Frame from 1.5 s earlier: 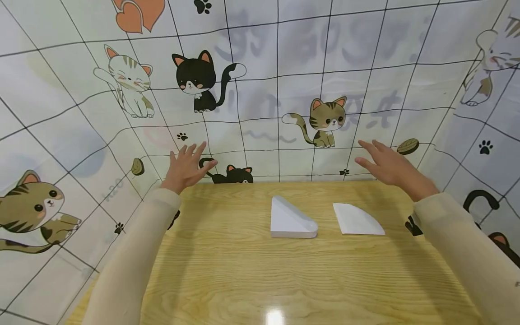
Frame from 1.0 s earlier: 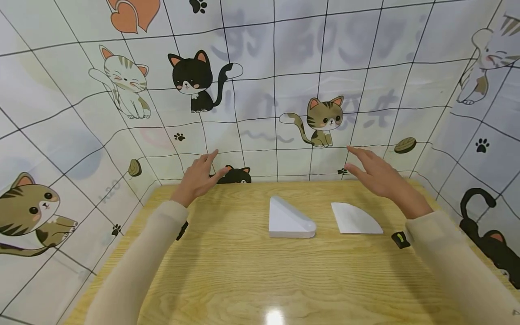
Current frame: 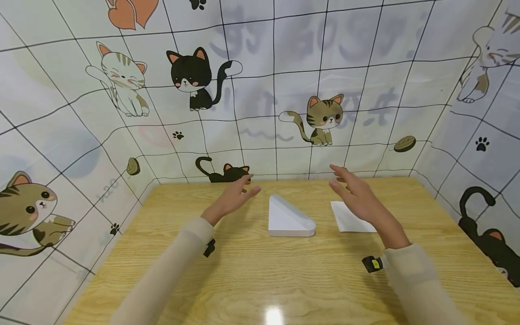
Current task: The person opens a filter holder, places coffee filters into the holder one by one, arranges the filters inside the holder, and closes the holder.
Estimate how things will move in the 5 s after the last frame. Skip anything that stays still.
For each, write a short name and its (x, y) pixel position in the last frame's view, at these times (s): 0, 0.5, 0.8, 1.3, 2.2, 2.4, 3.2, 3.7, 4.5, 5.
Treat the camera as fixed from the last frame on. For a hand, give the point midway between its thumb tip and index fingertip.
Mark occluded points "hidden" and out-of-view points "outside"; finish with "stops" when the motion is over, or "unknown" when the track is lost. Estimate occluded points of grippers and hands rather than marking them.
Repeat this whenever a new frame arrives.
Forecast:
left hand: (260, 180) (271, 192) (277, 198) (279, 201) (281, 203) (281, 202) (282, 200) stops
right hand: (334, 173) (329, 176) (328, 177) (326, 178) (322, 182) (321, 183) (319, 186) (317, 187) (314, 190) (307, 193)

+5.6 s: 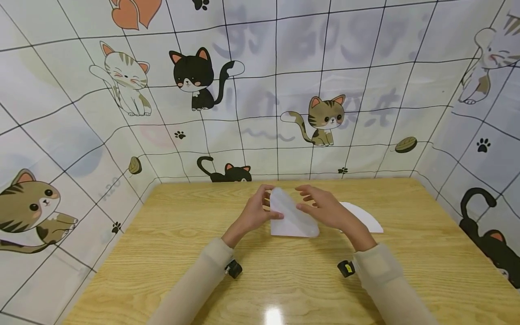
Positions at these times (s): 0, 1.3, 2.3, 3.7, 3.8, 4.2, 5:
left hand: (283, 202) (287, 215) (287, 221) stops
right hand: (299, 197) (288, 203) (284, 208) stops

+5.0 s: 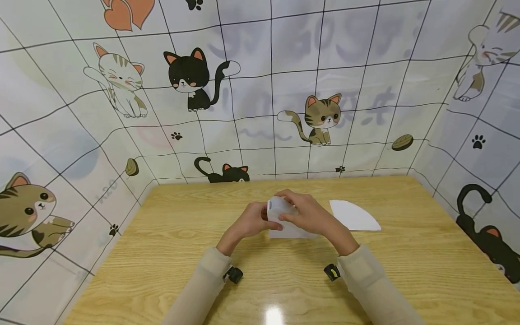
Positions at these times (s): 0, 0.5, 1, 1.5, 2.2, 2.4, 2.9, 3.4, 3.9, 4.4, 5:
right hand: (280, 207) (281, 207) (283, 206) (286, 205) (289, 203) (290, 203) (293, 202) (296, 202) (298, 202) (300, 202) (302, 200)

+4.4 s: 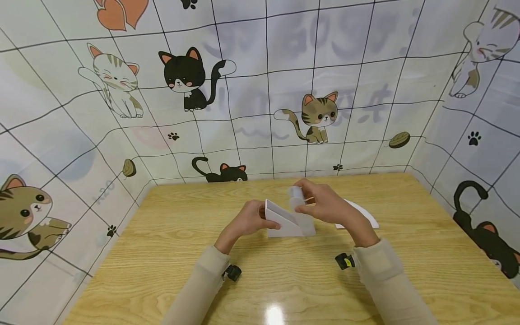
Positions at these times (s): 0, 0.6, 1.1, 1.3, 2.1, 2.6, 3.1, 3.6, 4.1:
right hand: (297, 201) (299, 198) (301, 198) (301, 199) (306, 199) (308, 199) (310, 199) (312, 198) (316, 198)

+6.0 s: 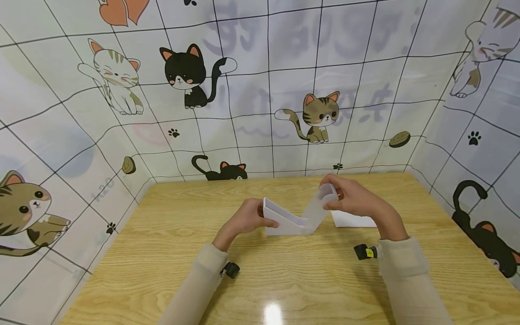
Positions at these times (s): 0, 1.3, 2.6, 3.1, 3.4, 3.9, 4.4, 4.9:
right hand: (325, 198) (334, 202) (340, 204) (340, 204) (340, 204) (345, 204) (355, 202) (366, 205)

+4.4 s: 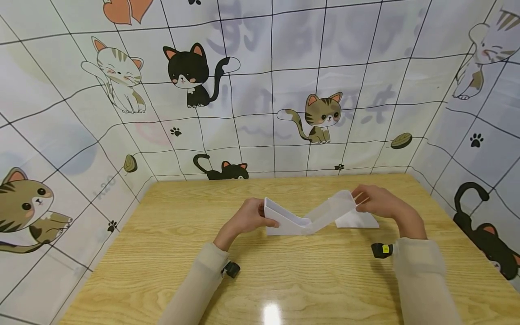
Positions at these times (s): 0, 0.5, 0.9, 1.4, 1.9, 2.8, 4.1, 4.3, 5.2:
white fan-shaped paper coffee filter: (354, 218) (354, 218) (354, 218) (355, 216) (356, 214) (357, 210) (356, 193) (354, 188) (346, 179)
right hand: (357, 203) (367, 206) (368, 211) (369, 212) (371, 212) (374, 207) (376, 192) (375, 189) (368, 177)

